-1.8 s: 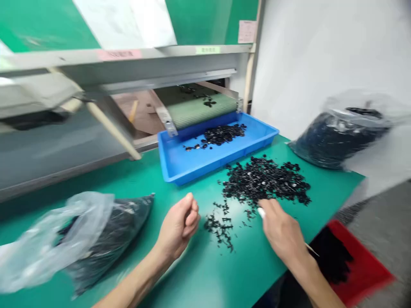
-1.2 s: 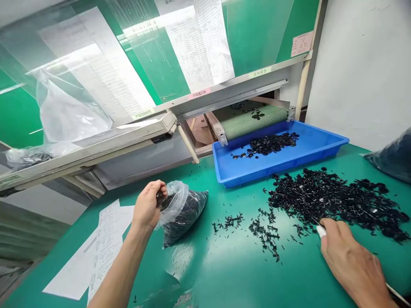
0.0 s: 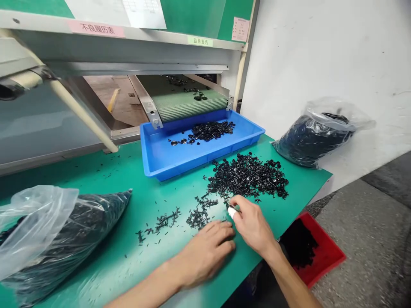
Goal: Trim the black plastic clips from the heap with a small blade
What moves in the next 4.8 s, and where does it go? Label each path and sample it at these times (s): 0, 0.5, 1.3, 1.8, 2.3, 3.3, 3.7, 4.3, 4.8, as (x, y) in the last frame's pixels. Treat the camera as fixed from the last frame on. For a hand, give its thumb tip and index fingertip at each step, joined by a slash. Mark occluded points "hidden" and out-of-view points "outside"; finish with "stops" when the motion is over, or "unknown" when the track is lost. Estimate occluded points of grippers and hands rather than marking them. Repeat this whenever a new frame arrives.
small thin-handled blade: (232, 206) (247, 205) (250, 208) (248, 212) (246, 217) (250, 223) (256, 221) (258, 231) (260, 241)
small pile of black plastic offcuts: (200, 215) (168, 214) (183, 204) (184, 204) (175, 217) stops
heap of black plastic clips: (248, 177) (248, 177) (248, 177) (248, 177) (249, 175) (255, 184) stops
black plastic clip: hidden hidden hidden hidden hidden hidden hidden (254, 228) (238, 235)
left hand: (227, 249)/(239, 248) (205, 215)/(213, 213) (200, 224)/(209, 220) (194, 219)/(203, 215) (216, 165)/(218, 163) (241, 175)/(245, 180) (233, 176)/(237, 176) (233, 203)/(236, 200) (239, 236)/(242, 236)
right hand: (239, 211)/(230, 208) (253, 211)/(243, 207) (258, 215)/(248, 211) (255, 217)/(245, 214) (254, 223)/(242, 218) (256, 227)/(248, 227) (262, 225)/(253, 224) (265, 235)/(256, 232) (252, 245)/(241, 237)

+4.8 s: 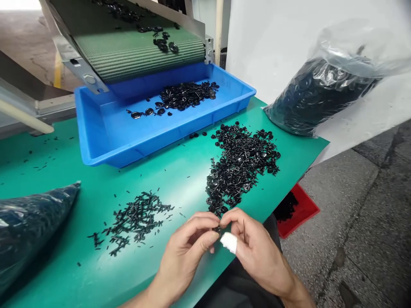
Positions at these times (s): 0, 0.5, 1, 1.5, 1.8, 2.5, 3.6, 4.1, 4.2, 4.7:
small thin-handled blade: (244, 231) (214, 223) (205, 226) (202, 225) (222, 204) hidden (199, 224) (198, 224) (199, 225) (205, 224)
black plastic clip: (217, 228) (200, 219) (199, 224) (197, 225) (184, 220) hidden hidden hidden hidden hidden
black plastic clip: hidden hidden hidden hidden hidden (204, 213) (192, 220) (192, 223) (194, 224) (198, 221)
left hand: (218, 231)/(222, 230) (203, 224)/(199, 216) (200, 227)/(194, 217) (198, 228)/(195, 224) (186, 220)/(185, 212) (190, 216)/(196, 215) (196, 224)/(192, 218) (197, 226)/(188, 226) (197, 226)/(191, 226) (197, 223)/(196, 221)
right hand: (234, 236)/(222, 230) (230, 231)/(213, 225) (217, 233)/(205, 227) (215, 230)/(205, 242) (233, 218)/(218, 215) (216, 214)/(204, 216) (215, 234)/(198, 221) (212, 232)/(196, 221) (211, 231)/(197, 220) (213, 232)/(202, 241)

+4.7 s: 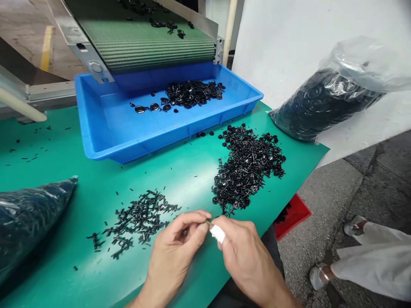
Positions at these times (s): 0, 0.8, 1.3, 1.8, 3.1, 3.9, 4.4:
small thin-handled blade: (215, 225) (222, 224) (227, 219) (223, 218) (218, 225) (213, 227) hidden
black plastic clip: hidden (218, 217) (211, 222) (202, 216) (202, 216) (205, 221) (199, 217)
left hand: (208, 224)/(207, 221) (191, 215)/(197, 214) (213, 227)/(216, 217) (208, 218)/(209, 215) (200, 213)/(204, 215) (209, 223)/(211, 221) (205, 217)/(207, 226)
right hand: (224, 233)/(213, 243) (228, 224)/(214, 222) (222, 224)/(211, 225) (237, 229)/(213, 214) (234, 234)/(212, 222) (225, 235)/(209, 223) (230, 216)/(218, 219)

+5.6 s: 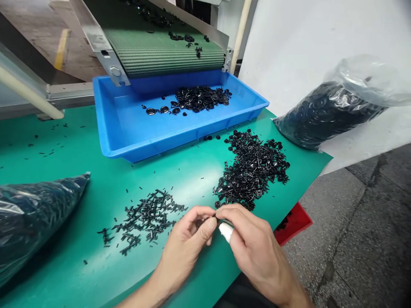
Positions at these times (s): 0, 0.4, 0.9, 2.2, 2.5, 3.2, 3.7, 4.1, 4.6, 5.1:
small thin-handled blade: hidden (227, 215) (227, 223) (219, 215) (277, 236) (276, 241) (275, 245) (278, 244) (277, 247) (214, 216)
black plastic clip: hidden hidden hidden (218, 204) (219, 203) (213, 214) (208, 213) (208, 213) (210, 216) (213, 215)
left hand: (218, 220)/(219, 217) (216, 220)/(214, 211) (211, 219)/(208, 211) (212, 215)/(213, 212) (199, 208)/(201, 216) (210, 212)/(213, 213) (207, 211)/(213, 208) (207, 211)/(214, 210) (209, 215)/(215, 213) (218, 219)/(222, 217)
right hand: (235, 228)/(214, 222) (239, 230)/(213, 212) (244, 234)/(219, 222) (234, 225)/(221, 230) (231, 210)/(219, 205) (225, 222)/(208, 216) (232, 226)/(215, 219) (230, 226)/(214, 215) (227, 226)/(214, 219) (233, 223)/(221, 227)

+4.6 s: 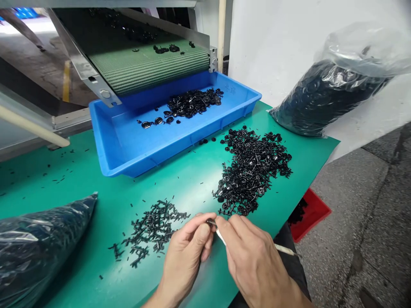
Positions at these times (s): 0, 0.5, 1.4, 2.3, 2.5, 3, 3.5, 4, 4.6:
small thin-handled blade: (281, 248) (217, 221) (281, 217) (277, 243) (275, 249) (275, 228) (274, 213) (217, 220) (223, 216)
black plastic clip: hidden hidden (224, 205) (210, 217) (210, 217) (212, 218) (197, 214) hidden hidden
black plastic clip: hidden hidden hidden hidden hidden hidden (219, 193) (212, 218) (210, 217)
left hand: (210, 221)/(217, 217) (219, 224)/(224, 221) (201, 212)/(212, 217) (205, 216)/(213, 212) (209, 219)/(212, 211) (211, 221)/(215, 215) (197, 212)/(204, 212) (212, 218)/(215, 213) (212, 219)/(212, 214)
right hand: (228, 231)/(216, 224) (236, 225)/(224, 231) (232, 205)/(226, 208) (232, 226)/(216, 219) (229, 225)/(215, 216) (233, 225)/(227, 235) (228, 201)/(222, 205) (230, 222)/(206, 221) (239, 225)/(220, 222)

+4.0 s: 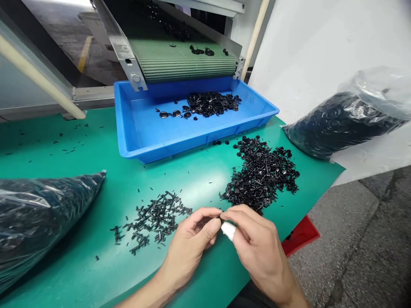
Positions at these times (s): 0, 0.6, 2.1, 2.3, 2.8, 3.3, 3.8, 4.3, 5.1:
small thin-handled blade: (226, 221) (231, 218) (281, 223) (277, 219) (279, 227) (282, 237) (285, 250) (282, 259) (288, 219)
black plastic clip: hidden hidden hidden (230, 185) (220, 219) (221, 221) (219, 215) (218, 217) hidden
left hand: (220, 218)/(222, 214) (220, 219)/(220, 215) (213, 215)/(218, 218) (209, 210)/(215, 221) (217, 213)/(222, 220) (220, 218)/(223, 220) (218, 214)/(222, 212) (221, 219)/(222, 214) (209, 209)/(214, 213)
right hand: (238, 226)/(216, 220) (247, 230)/(227, 223) (235, 200)/(228, 198) (232, 199)/(227, 202) (237, 224)/(221, 230) (236, 227)/(216, 219) (243, 231)/(223, 215) (235, 230)/(221, 222) (244, 196)/(235, 194)

